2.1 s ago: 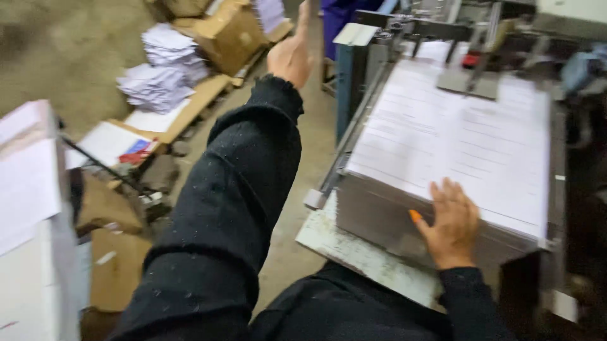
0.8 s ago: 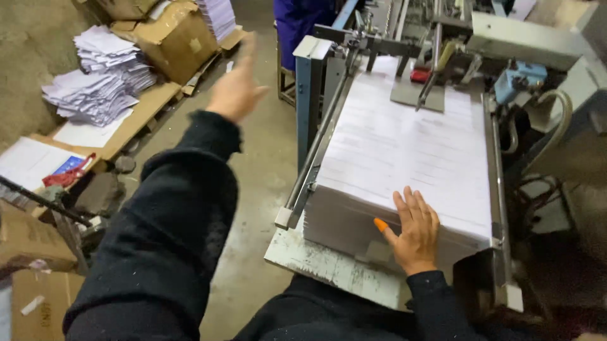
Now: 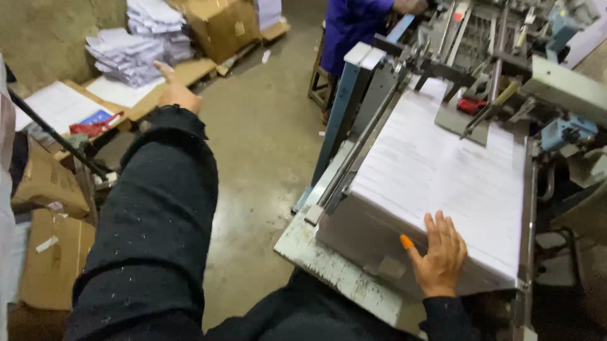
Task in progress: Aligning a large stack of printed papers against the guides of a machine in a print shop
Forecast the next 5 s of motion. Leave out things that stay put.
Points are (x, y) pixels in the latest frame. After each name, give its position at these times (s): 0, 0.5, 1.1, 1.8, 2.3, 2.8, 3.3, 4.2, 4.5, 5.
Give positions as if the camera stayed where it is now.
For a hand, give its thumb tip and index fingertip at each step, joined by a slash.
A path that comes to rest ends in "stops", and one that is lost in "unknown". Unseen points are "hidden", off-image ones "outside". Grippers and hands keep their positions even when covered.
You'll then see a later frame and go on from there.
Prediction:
left hand: (199, 102)/(154, 62) (131, 123)/(135, 131) (176, 142)/(152, 119) (443, 213)/(459, 212) (447, 238)/(460, 217) (443, 250)/(467, 237) (439, 243)/(461, 231) (448, 259)/(470, 239) (447, 259)/(465, 240) (447, 264)/(470, 240)
right hand: (405, 241)/(427, 217) (402, 239)/(426, 215) (404, 238)/(429, 215) (404, 236)/(429, 210) (508, 251)/(531, 234) (492, 245)/(534, 236) (500, 248)/(536, 239) (500, 246)/(536, 241) (499, 244)/(537, 242) (500, 252)/(534, 244)

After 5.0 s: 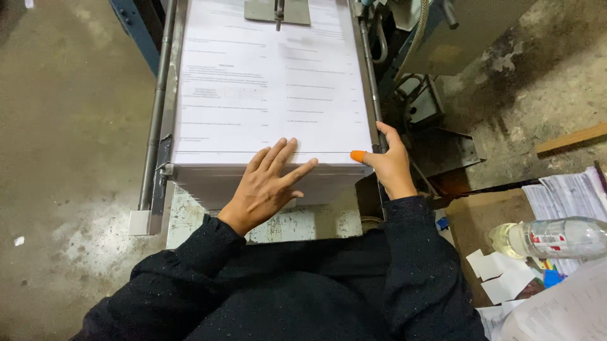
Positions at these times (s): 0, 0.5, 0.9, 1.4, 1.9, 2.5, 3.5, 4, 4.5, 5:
left hand: (306, 196)/(315, 161) (308, 191)/(316, 159) (311, 195)/(318, 159) (313, 200)/(319, 161) (314, 203)/(320, 161) (315, 199)/(321, 159) (318, 204)/(323, 160) stops

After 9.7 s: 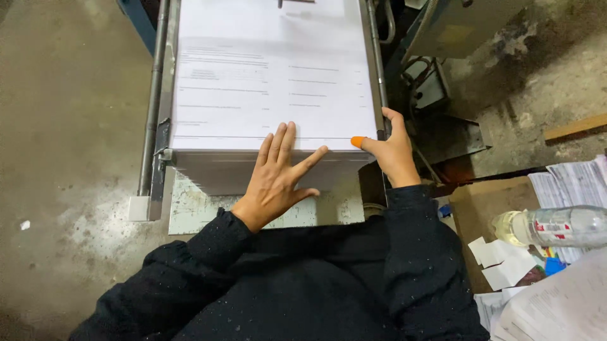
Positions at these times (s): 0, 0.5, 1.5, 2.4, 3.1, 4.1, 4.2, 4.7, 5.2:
left hand: (318, 195)/(327, 145) (316, 196)/(327, 146) (316, 198)/(329, 146) (317, 196)/(327, 146) (317, 196)/(329, 145) (322, 197)/(335, 145) (323, 192)/(335, 145) (326, 194)/(342, 146) (329, 192)/(343, 146)
right hand: (350, 137)/(380, 111) (352, 138)/(381, 110) (352, 134)/(382, 110) (354, 134)/(382, 112) (359, 138)/(384, 112) (358, 136)/(391, 108) (361, 136)/(392, 108) stops

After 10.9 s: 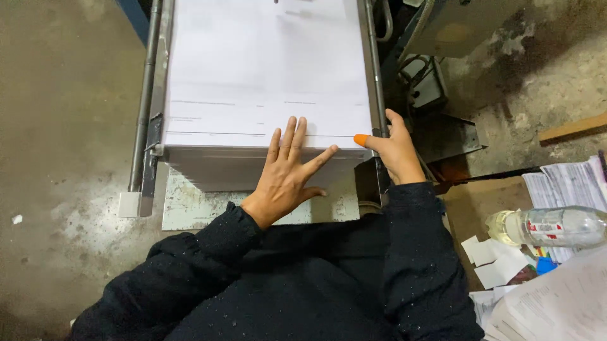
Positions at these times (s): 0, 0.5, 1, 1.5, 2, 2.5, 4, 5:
left hand: (323, 195)/(337, 145) (323, 197)/(337, 144) (322, 196)/(336, 143) (322, 197)/(337, 143) (321, 197)/(336, 143) (320, 196)/(336, 144) (308, 197)/(318, 145) (306, 190)/(318, 145)
right hand: (357, 137)/(385, 112) (358, 136)/(386, 112) (358, 135)/(388, 111) (355, 133)/(389, 112) (353, 133)/(387, 110) (349, 132)/(387, 110) (336, 136)/(382, 105) (338, 137)/(379, 110)

